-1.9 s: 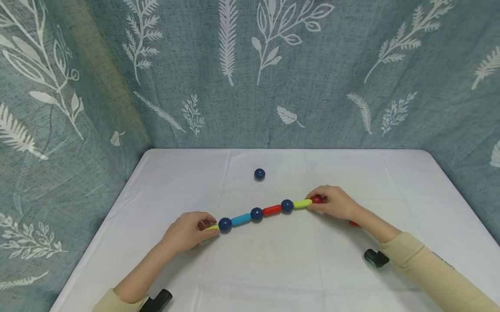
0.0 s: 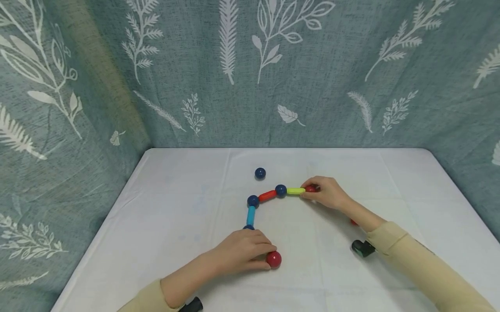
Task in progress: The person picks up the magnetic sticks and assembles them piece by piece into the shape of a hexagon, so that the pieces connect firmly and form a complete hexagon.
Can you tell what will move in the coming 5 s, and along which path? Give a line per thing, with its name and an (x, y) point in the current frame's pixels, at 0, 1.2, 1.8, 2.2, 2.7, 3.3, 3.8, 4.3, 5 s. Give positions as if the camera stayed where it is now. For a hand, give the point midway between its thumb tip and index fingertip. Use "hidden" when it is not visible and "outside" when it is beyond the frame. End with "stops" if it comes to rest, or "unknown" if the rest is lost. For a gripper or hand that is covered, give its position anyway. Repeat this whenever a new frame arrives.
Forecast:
chain of colored magnetic sticks and balls: (253, 201) (253, 220) (265, 241) (253, 224) (254, 224) (253, 225) (250, 229) (248, 233) (244, 243)
red magnetic stick: (364, 214) (364, 214) (364, 214) (364, 214) (359, 212) (338, 201) (310, 195) (303, 194) (294, 196)
left hand: (264, 256) (296, 254) (290, 211) (286, 190) (287, 190) (286, 191) (283, 192) (280, 194) (274, 197)
right hand: (291, 191) (277, 191) (278, 191) (304, 190) (343, 207) (323, 201) (297, 194) (292, 193) (286, 194)

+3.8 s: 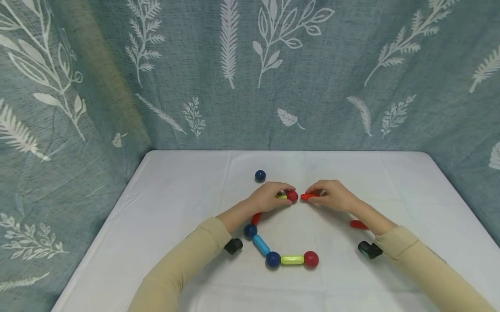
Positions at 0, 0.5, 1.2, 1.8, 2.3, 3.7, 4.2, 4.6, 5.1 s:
chain of colored magnetic sticks and balls: (250, 231) (248, 235) (244, 245) (240, 250) stops
red magnetic stick: (309, 198) (303, 197) (294, 198) (286, 198) (283, 199) (283, 199) (286, 199) (288, 197) (289, 197)
dark blue magnetic ball: (260, 176) (260, 176) (260, 176) (260, 176) (260, 176) (297, 196) stops
red magnetic stick: (359, 224) (359, 224) (359, 224) (359, 224) (359, 224) (359, 224) (359, 224) (359, 224) (346, 218)
left hand: (282, 195) (279, 197) (274, 199) (273, 199) (269, 200) (269, 200) (280, 197) (284, 196) (285, 197)
right hand: (297, 196) (292, 196) (286, 196) (277, 197) (266, 176) (284, 193) (286, 194) (314, 204) (330, 221)

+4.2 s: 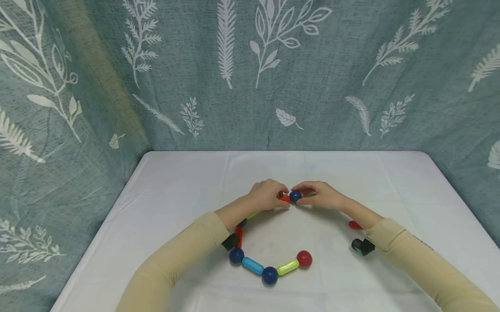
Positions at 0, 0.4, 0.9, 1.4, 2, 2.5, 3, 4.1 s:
chain of colored magnetic sticks and balls: (237, 256) (237, 256) (237, 254) (238, 253) (238, 254) (237, 249) (238, 214) (239, 215)
red magnetic stick: (284, 199) (287, 198) (288, 197) (288, 196) (286, 199) (281, 200) (297, 197) (296, 207)
dark blue magnetic ball: (295, 197) (295, 198) (297, 199) (297, 197) (297, 199) (296, 198) (310, 201) (310, 221)
red magnetic stick: (355, 225) (355, 225) (345, 219) (310, 213) (306, 213) (304, 213) (310, 218) (301, 232)
left hand: (278, 198) (282, 197) (284, 197) (284, 196) (285, 197) (290, 262) (278, 245) (282, 246)
right hand: (284, 194) (313, 205) (329, 221) (295, 209) (292, 205) (290, 208) (297, 213) (292, 229)

